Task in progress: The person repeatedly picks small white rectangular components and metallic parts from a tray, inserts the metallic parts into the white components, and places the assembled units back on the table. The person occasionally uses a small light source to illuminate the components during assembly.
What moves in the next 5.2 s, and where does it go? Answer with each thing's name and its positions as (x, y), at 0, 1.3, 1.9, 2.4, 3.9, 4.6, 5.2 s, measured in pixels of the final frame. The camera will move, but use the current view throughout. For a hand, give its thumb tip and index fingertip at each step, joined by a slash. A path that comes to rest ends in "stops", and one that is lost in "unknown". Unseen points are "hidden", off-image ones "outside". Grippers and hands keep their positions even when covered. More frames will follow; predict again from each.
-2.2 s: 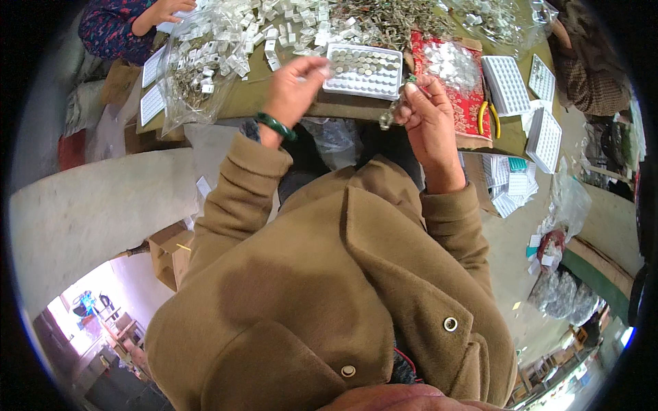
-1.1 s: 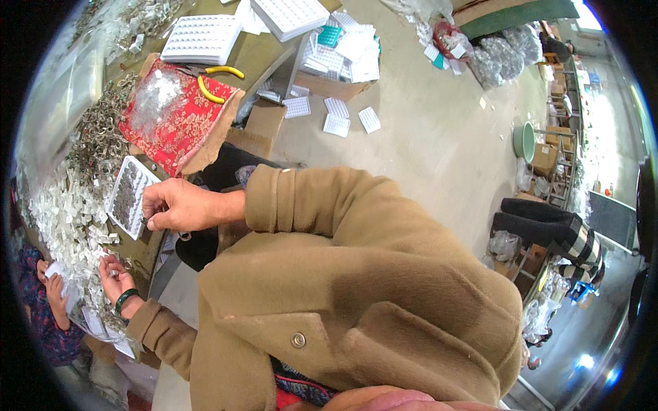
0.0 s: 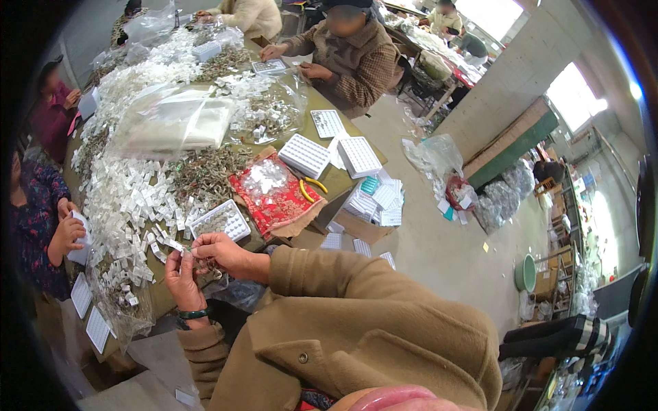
coiled wire LED string light: (209, 271) (204, 286) (207, 287) (217, 290) (236, 277) (230, 282) (235, 278)
small white plastic battery case: (175, 246) (184, 252) (182, 259) (190, 256) (216, 261) stops
left hand: (184, 253)/(183, 249) (189, 260)/(191, 255) (180, 263)/(181, 255) (182, 259)/(189, 252) (218, 267)/(220, 263) stops
right hand: (193, 249)/(195, 251) (201, 260)/(201, 257) (208, 257)/(203, 247) (217, 260)/(211, 248) (235, 213)/(234, 212) (225, 231)/(224, 227) (222, 230)/(218, 226)

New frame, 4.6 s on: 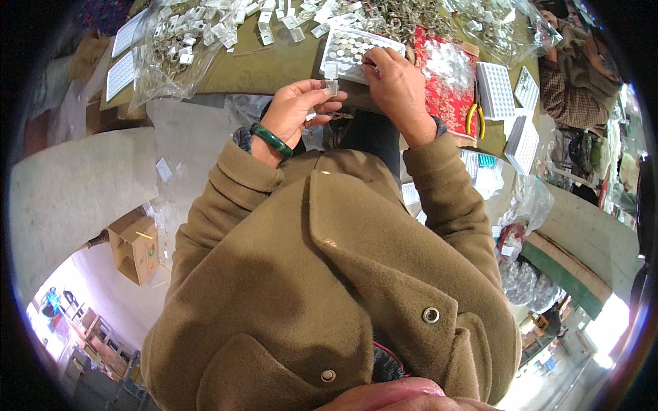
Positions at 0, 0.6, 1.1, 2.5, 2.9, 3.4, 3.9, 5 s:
coiled wire LED string light: (321, 116) (331, 117) (340, 121) (329, 125) (332, 120) (336, 114) (335, 134) (349, 139)
small white plastic battery case: (331, 79) (329, 78) (344, 86) (347, 84) (347, 84) (347, 84) (357, 93) (372, 95)
left hand: (328, 88)/(334, 87) (327, 89)/(332, 87) (338, 92)/(345, 89) (340, 85)/(348, 85) (335, 91)/(347, 90) (337, 87)/(347, 85) (349, 94)/(358, 102) (359, 93)/(368, 96)
right hand: (367, 65)/(369, 61) (364, 61)/(363, 54) (354, 91)/(359, 80) (359, 84)/(360, 74) (361, 101)/(357, 102) (350, 81)/(355, 66) (361, 86)/(343, 90) (378, 85)/(366, 81)

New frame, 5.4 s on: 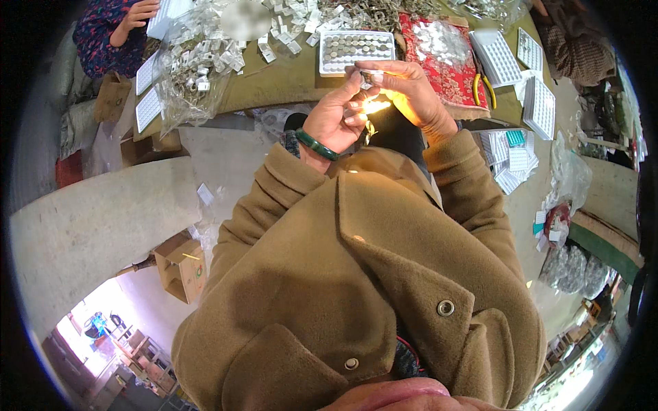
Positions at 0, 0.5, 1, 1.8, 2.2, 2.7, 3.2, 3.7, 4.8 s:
coiled wire LED string light: (370, 113) (375, 115) (379, 129) (374, 131) (372, 129) (361, 132) (354, 136) (358, 132) (349, 47)
small white plastic battery case: (370, 78) (370, 79) (358, 121) (393, 97) (392, 90) (381, 91) (371, 92) (372, 92) (347, 35)
small clear plastic tab: hidden hidden hidden (433, 75) (420, 83) (390, 90) (379, 90) hidden hidden
left hand: (350, 74)/(359, 72) (354, 73)/(371, 86) (361, 82)/(383, 102) (390, 96)/(403, 106) (378, 84)/(397, 93) (371, 85)/(385, 95) (359, 86)/(370, 94) (370, 87)/(377, 94) (336, 34)/(344, 30)
right hand: (374, 74)/(356, 64) (372, 91)/(365, 66) (381, 104)/(379, 91) (441, 72)/(439, 66) (432, 78)/(425, 72) (393, 90)/(393, 88) (384, 91)/(385, 89) (383, 91)/(384, 85) (392, 30)/(393, 35)

